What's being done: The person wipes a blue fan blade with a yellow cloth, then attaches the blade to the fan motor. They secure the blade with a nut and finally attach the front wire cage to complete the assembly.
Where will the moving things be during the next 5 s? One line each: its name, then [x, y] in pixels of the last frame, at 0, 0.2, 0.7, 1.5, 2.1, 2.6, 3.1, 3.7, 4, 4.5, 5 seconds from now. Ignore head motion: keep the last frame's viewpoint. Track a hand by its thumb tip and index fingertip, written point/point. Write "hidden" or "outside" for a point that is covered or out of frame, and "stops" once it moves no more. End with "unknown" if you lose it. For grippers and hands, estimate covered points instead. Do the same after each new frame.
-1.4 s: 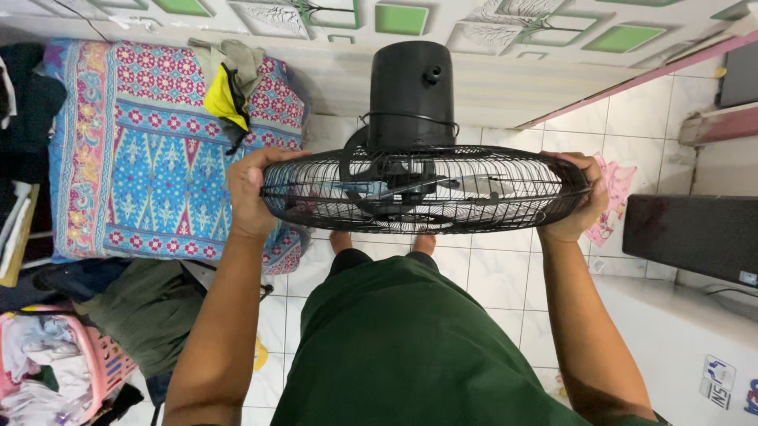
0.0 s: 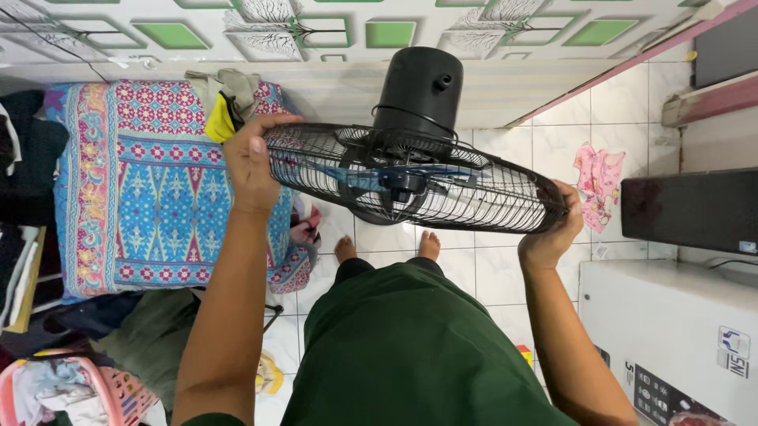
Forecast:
black front wire fan cage: [409, 195] [404, 202] [411, 205] [449, 217] [446, 201] [429, 193] [429, 198] [416, 218] [422, 215] [418, 196] [418, 203]
left hand: [256, 135]/[292, 122] [259, 155]/[276, 131] [296, 173]/[299, 150] [352, 173]/[344, 155] [359, 163]/[349, 148] [333, 136]/[340, 129] [354, 136]/[345, 114] [405, 213]/[397, 139] [407, 212]/[397, 121] [333, 199]/[295, 147] [323, 205]/[296, 158]
right hand: [585, 202]/[554, 181] [582, 199]/[558, 169] [587, 188]/[549, 182] [576, 169]/[541, 159] [580, 147]/[546, 139] [569, 145]/[544, 135] [569, 145]/[561, 119] [457, 215]/[497, 143] [459, 214]/[498, 141] [570, 168]/[539, 143] [573, 172]/[535, 159]

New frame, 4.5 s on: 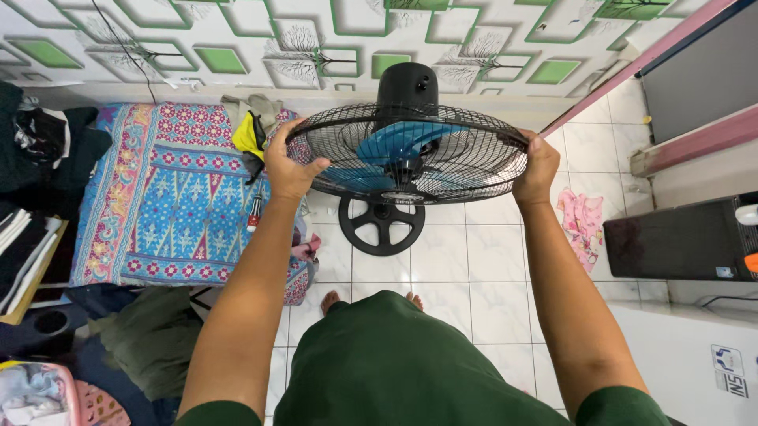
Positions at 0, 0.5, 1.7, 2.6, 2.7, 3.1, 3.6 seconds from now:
left hand: [333, 162]/[304, 124] [325, 162]/[304, 133] [306, 177]/[286, 162] [335, 266]/[330, 250] [335, 247]/[333, 230] [359, 178]/[338, 136] [364, 164]/[348, 105]
right hand: [534, 137]/[510, 127] [538, 142]/[508, 141] [515, 184]/[509, 177] [438, 270]/[442, 258] [443, 252]/[448, 230] [456, 181]/[486, 144] [669, 119]/outside

